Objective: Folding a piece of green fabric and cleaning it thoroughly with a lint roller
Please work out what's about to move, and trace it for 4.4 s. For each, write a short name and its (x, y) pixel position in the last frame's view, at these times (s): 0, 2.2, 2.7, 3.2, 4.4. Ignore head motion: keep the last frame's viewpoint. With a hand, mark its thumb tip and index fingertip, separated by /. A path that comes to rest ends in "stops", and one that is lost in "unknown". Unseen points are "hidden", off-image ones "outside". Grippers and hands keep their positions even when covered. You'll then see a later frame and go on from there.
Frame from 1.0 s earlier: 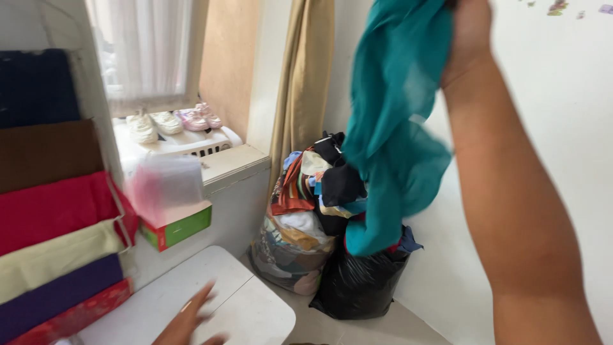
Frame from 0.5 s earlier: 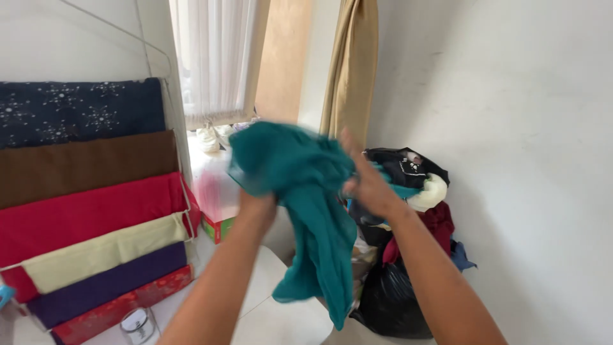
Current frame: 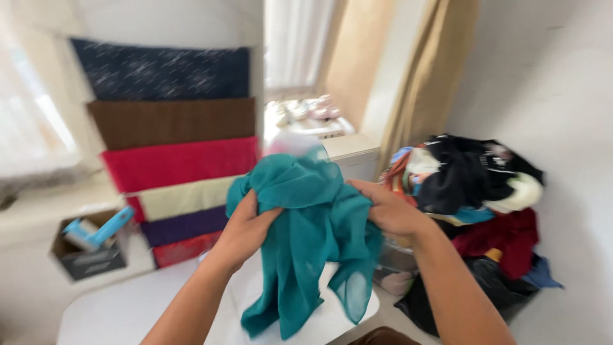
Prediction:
sheer teal-green fabric: (305, 225) (197, 282) (205, 292) (220, 311) (200, 312)
left hand: (283, 201)/(280, 176) outside/(24, 305) outside/(7, 314) (119, 323)/(117, 320) (90, 300)/(84, 324)

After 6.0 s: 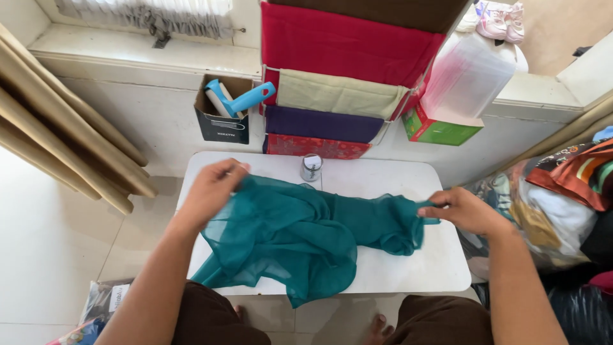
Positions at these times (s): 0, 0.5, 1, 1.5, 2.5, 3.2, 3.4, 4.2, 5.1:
sheer teal-green fabric: (302, 233) (312, 252) (306, 218) (299, 223) (311, 238) (312, 251) (310, 252) (262, 237) (307, 201)
left hand: (245, 163)/(244, 178) (341, 203)/(350, 198) (341, 256)/(332, 247) (344, 247)/(340, 244) (312, 214)/(303, 198) (326, 208)/(318, 193) (315, 206)/(313, 195) (52, 178)/(52, 176) (175, 129)/(170, 117)
right hand: (421, 213)/(441, 214) (366, 206)/(361, 209) (385, 197)/(382, 188) (390, 206)/(386, 198) (346, 209)/(339, 193) (336, 191)/(323, 176) (345, 188)/(322, 170) (337, 208)/(352, 214) (527, 169)/(536, 152)

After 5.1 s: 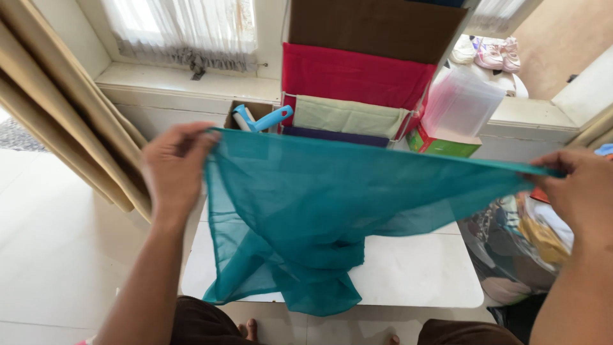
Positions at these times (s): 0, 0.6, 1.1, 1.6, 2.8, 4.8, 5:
sheer teal-green fabric: (321, 201) (326, 254) (335, 246) (347, 227) (374, 225) (368, 217) (381, 235)
left hand: (215, 136)/(213, 126) (348, 219)/(343, 202) (338, 219)/(342, 204) (320, 199)/(324, 194) (324, 234)/(329, 222) (243, 173)/(241, 170) (247, 208)/(236, 182)
right hand: (521, 177)/(527, 161) (351, 225)/(351, 211) (385, 183)/(381, 182) (430, 164)/(429, 162) (507, 148)/(511, 145) unknown

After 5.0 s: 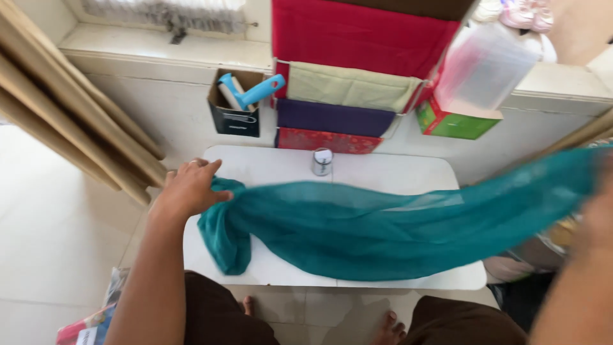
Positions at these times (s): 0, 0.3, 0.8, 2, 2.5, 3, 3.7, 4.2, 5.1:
sheer teal-green fabric: (378, 228) (324, 254) (312, 212) (316, 185) (318, 237) (331, 233) (340, 221) (347, 221) (352, 222)
left hand: (232, 195)/(220, 166) (379, 221)/(367, 165) (242, 135)/(248, 136) (185, 113)/(195, 109) (351, 198)/(359, 191) (345, 207)/(342, 195) (344, 226)/(339, 212) (344, 203)/(328, 212) (348, 205)/(344, 198)
right hand: (607, 156)/(605, 148) (367, 200)/(365, 194) (372, 216)/(367, 206) (498, 161)/(505, 153) (348, 222)/(355, 173) (381, 174)/(377, 168) (432, 155)/(430, 151) (481, 150)/(484, 145) (504, 144)/(505, 140)

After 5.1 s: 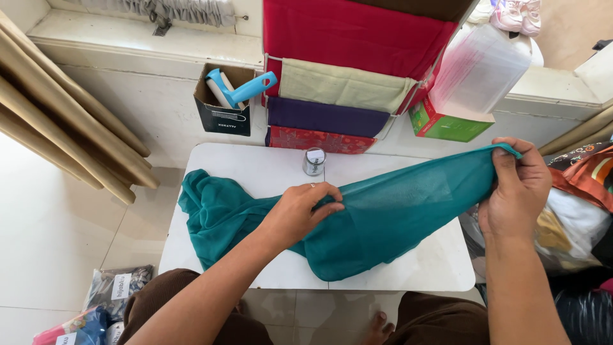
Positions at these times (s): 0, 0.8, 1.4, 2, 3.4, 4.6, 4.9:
sheer teal-green fabric: (345, 225) (352, 225) (345, 219) (364, 223) (318, 242) (330, 216) (336, 216)
left hand: (340, 208)/(337, 200) (340, 224)/(333, 222) (326, 200)/(313, 215) (302, 219)/(291, 237) (325, 229)/(321, 224) (321, 240)/(313, 211) (339, 219)/(339, 210)
right hand: (500, 148)/(500, 144) (508, 151)/(512, 147) (500, 148)/(504, 145) (574, 151)/(578, 152) (363, 223)/(366, 219) (401, 193)/(398, 191) (417, 180)/(414, 179)

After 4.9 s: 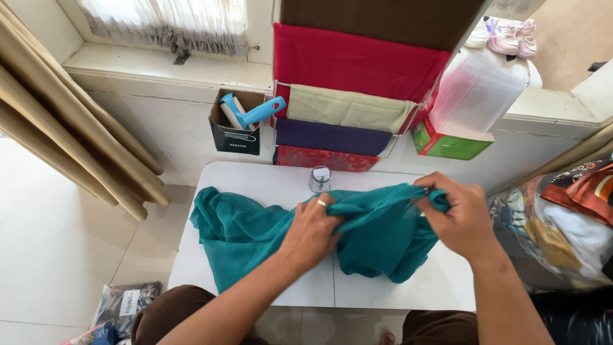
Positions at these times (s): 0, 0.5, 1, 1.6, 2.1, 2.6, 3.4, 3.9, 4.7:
sheer teal-green fabric: (340, 230) (362, 215) (382, 212) (386, 218) (373, 217) (380, 221) (346, 219) (358, 229) (322, 224)
left hand: (344, 233)/(343, 225) (264, 182)/(288, 173) (228, 172)/(237, 174) (230, 188)/(233, 174) (236, 183)/(237, 191) (238, 213)/(220, 206) (185, 178)/(171, 189) (297, 203)/(291, 197) (280, 183)/(278, 180)
right hand: (418, 194)/(415, 194) (477, 191)/(473, 182) (542, 184)/(540, 173) (558, 179)/(564, 177) unknown

